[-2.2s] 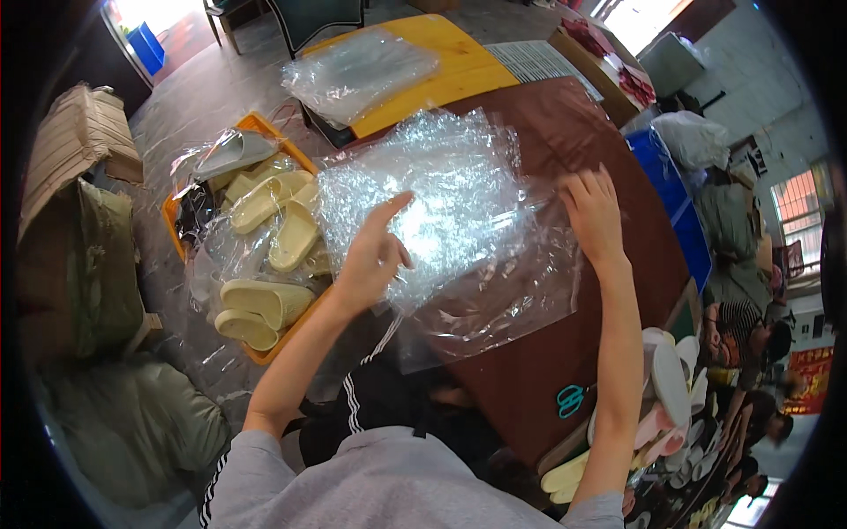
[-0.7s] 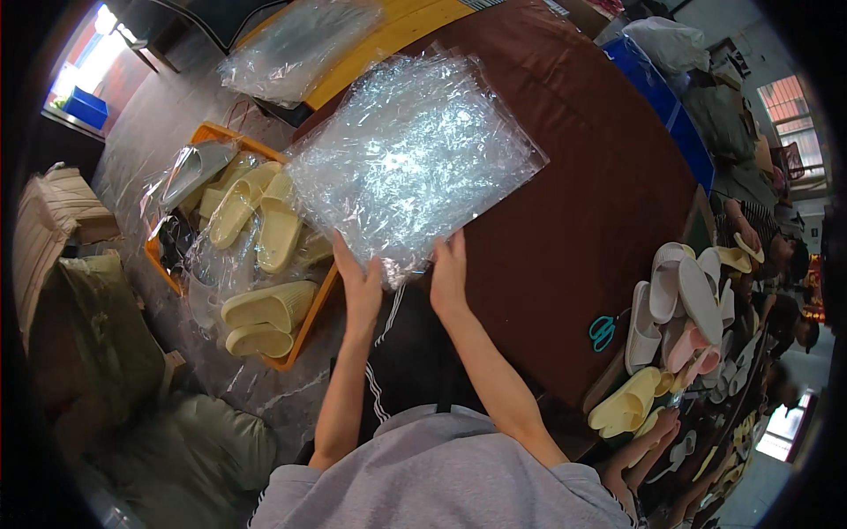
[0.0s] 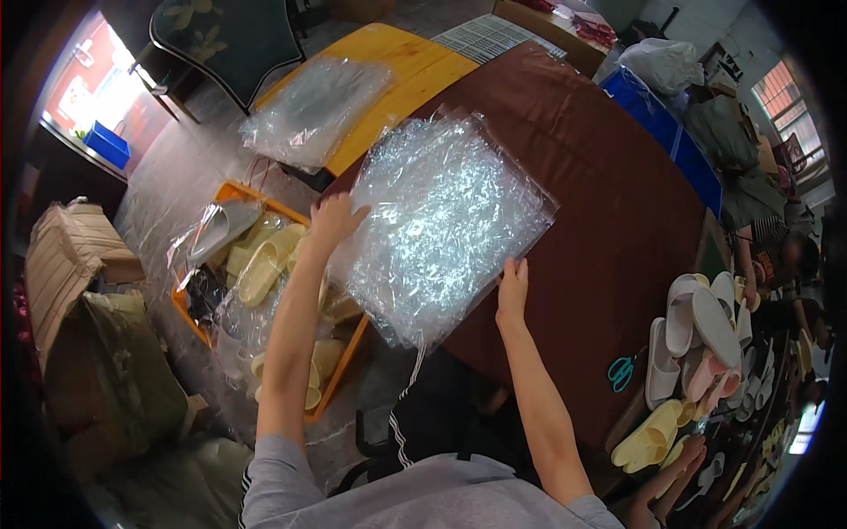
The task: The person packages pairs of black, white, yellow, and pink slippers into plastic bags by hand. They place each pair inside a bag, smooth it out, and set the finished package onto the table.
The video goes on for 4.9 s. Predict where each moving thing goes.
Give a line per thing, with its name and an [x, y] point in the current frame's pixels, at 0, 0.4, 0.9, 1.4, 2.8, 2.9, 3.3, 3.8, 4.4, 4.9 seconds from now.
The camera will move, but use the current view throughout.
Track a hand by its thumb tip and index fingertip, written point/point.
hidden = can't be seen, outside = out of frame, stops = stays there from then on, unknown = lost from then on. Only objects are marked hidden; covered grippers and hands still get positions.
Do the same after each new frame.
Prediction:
stack of clear plastic bags: [441, 225] [432, 224] [441, 220] [414, 222] [436, 193] [425, 154] [308, 65] [319, 129] [326, 113] [326, 113]
pair of yellow slippers: [271, 264] [271, 264] [271, 264] [271, 264] [271, 264] [271, 264] [271, 264] [271, 264] [300, 280] [263, 289]
clear plastic bag: [267, 275] [267, 275] [267, 275] [267, 275] [267, 275] [267, 275] [267, 275] [267, 275] [294, 291] [263, 292]
left hand: [372, 213]/[349, 195] [374, 167]/[351, 170] [379, 160]/[359, 145] [316, 279]/[308, 258] [365, 209]/[358, 204] [345, 188]/[338, 182] [247, 55]/[237, 39] [283, 303]/[274, 281] [298, 280]/[301, 248] [243, 274]/[257, 242]
right hand: [507, 259]/[518, 253] [499, 249]/[519, 235] [495, 239]/[519, 233] [519, 262]/[516, 254] [478, 255]/[483, 257] [472, 223]/[479, 224] [348, 79]/[357, 78] [361, 118]/[377, 122] [421, 272]/[416, 254] [503, 337]/[500, 327]

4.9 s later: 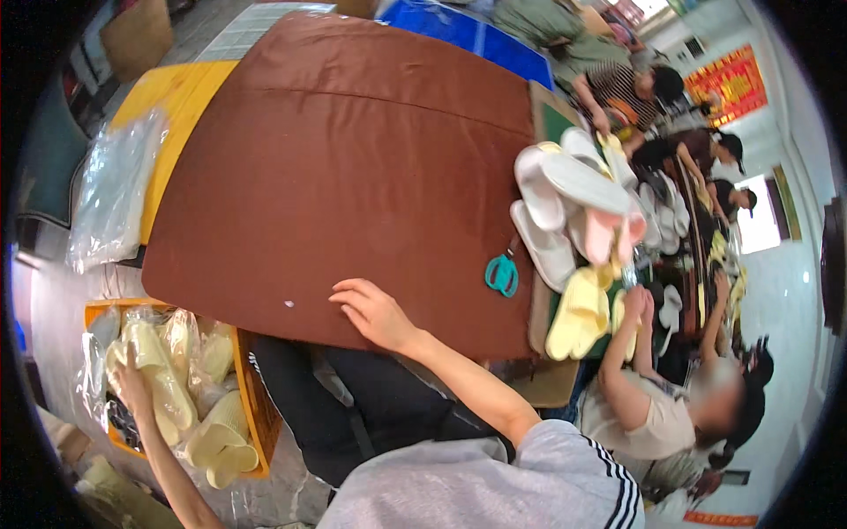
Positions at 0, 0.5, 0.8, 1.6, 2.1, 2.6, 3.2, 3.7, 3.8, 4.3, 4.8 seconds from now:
pair of yellow slippers: [156, 377] [208, 293] [378, 266] [391, 251] [401, 252] [404, 269] [614, 290] [592, 217] [603, 224] [575, 219] [575, 219]
clear plastic bag: [159, 380] [229, 310] [407, 267] [412, 251] [418, 250] [416, 263] [415, 265] [413, 269] [421, 268] [403, 271] [391, 278]
left hand: [133, 374]/[127, 338] [159, 316]/[149, 287] [333, 281]/[309, 244] [352, 317]/[351, 278] [356, 263]/[343, 234] [352, 270]/[344, 239] [363, 284]/[357, 249] [370, 294]/[364, 260] [365, 294]/[360, 262] [359, 308]/[347, 272] [287, 336]/[263, 309]
right hand: [350, 307]/[341, 299] [449, 318]/[444, 306] [496, 297]/[498, 280] [444, 268]/[448, 233] [436, 273]/[441, 243] [448, 287]/[447, 269] [612, 321]/[613, 316] [599, 241]/[601, 241] [597, 242]/[604, 240] [414, 339]/[407, 311] [406, 316]/[398, 290]

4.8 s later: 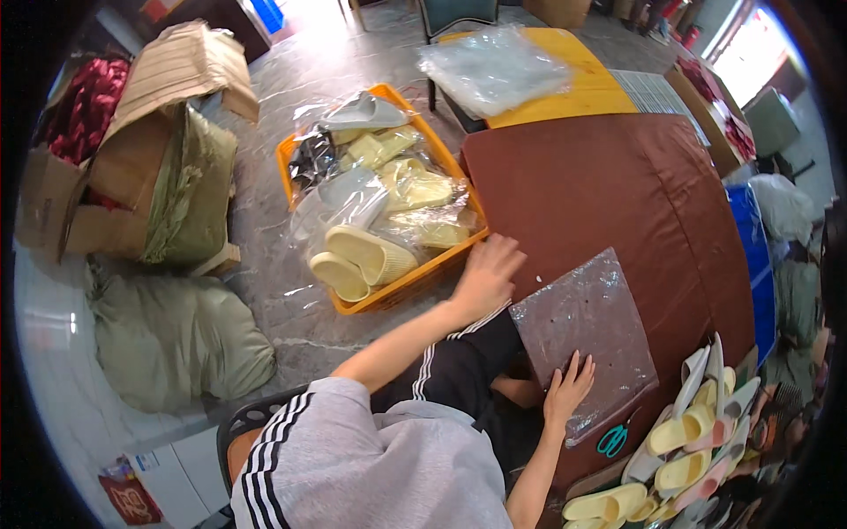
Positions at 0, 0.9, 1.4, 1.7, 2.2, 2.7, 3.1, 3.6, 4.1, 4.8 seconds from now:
pair of yellow slippers: [360, 262] [557, 208] [611, 342] [606, 340] [601, 339] [592, 335] [591, 338] [587, 336] [608, 433] [707, 444]
clear plastic bag: [355, 264] [543, 223] [608, 349] [604, 348] [601, 346] [596, 342] [597, 344] [602, 349] [586, 340] [593, 325]
left hand: [502, 286]/[515, 255] [424, 221]/[439, 202] [541, 393]/[547, 386] [583, 332]/[597, 301] [563, 327]/[580, 296] [562, 326]/[576, 293] [565, 322]/[578, 289] [559, 301]/[573, 278] [549, 310]/[564, 279] [546, 315]/[566, 291]
right hand: [561, 371]/[579, 353] [575, 371]/[590, 358] [619, 437]/[624, 427] [640, 404]/[645, 393] [630, 390]/[630, 383] [621, 367]/[636, 361] [581, 399]/[611, 369] [592, 383]/[603, 370] [618, 482]/[629, 475] [674, 433]/[697, 433]

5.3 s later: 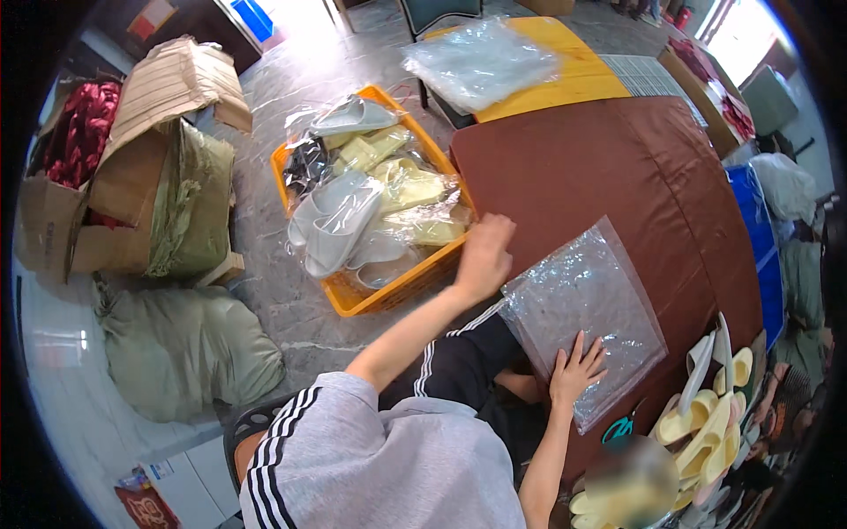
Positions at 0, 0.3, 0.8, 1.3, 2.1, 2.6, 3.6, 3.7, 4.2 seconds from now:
pair of yellow slippers: [418, 198] [412, 191] [399, 188] [655, 249] [602, 328] [595, 324] [610, 364] [627, 408] [710, 428]
clear plastic bag: [418, 202] [414, 195] [409, 170] [674, 299] [589, 354] [590, 345] [587, 326] [588, 322] [582, 327]
left hand: [502, 259]/[508, 227] [424, 229]/[426, 202] [392, 100]/[396, 111] [608, 320]/[612, 314] [579, 322]/[596, 292] [577, 323]/[594, 292] [550, 291]/[561, 263] [549, 291]/[561, 261] [573, 272]/[592, 247]
right hand: [562, 352]/[583, 334] [560, 350]/[580, 332] [559, 351]/[581, 333] [617, 380]/[623, 363] [586, 397]/[592, 387] [581, 360]/[611, 352] [615, 403]/[626, 390] [622, 451]/[637, 439] [689, 468]/[699, 463]

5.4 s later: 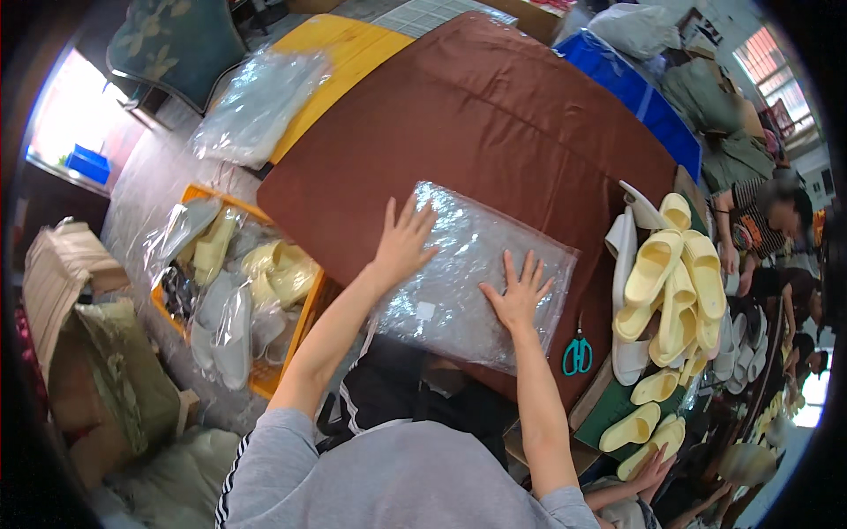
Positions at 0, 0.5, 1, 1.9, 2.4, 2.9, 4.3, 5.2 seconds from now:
pair of grey-white slippers: [221, 328] [221, 328] [232, 326] [435, 233] [469, 291] [466, 291] [467, 296] [460, 289]
clear plastic bag: [221, 331] [221, 331] [230, 329] [447, 230] [475, 299] [469, 295] stops
left hand: [436, 252]/[431, 214] [418, 284]/[407, 250] [267, 336]/[244, 312] [379, 316]/[401, 292] [429, 346]/[458, 341] [421, 315]/[427, 282] [425, 316]/[418, 268] [397, 284]/[397, 256]

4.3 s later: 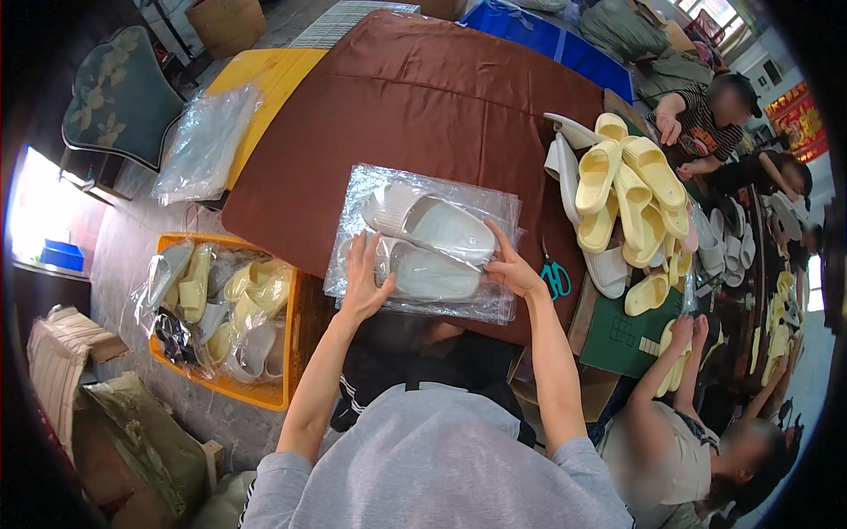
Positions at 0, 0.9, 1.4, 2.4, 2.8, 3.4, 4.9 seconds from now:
pair of grey-white slippers: [423, 245] [414, 242] [410, 243] [435, 239] [440, 237] [461, 240] [496, 251]
clear plastic bag: [423, 247] [423, 243] [422, 244] [423, 245] [423, 243] [442, 246] [427, 240]
left hand: [394, 277]/[375, 234] [362, 257]/[356, 233] [363, 257]/[353, 230] [328, 233]/[334, 237] [345, 210]/[349, 221] [360, 199]/[363, 205] [354, 203]/[354, 180]
right hand: [486, 270]/[485, 224] [464, 272]/[457, 244] [466, 279]/[460, 248] [510, 262]/[507, 236] [520, 258]/[515, 234] [534, 267]/[530, 256] [551, 296]/[549, 283]

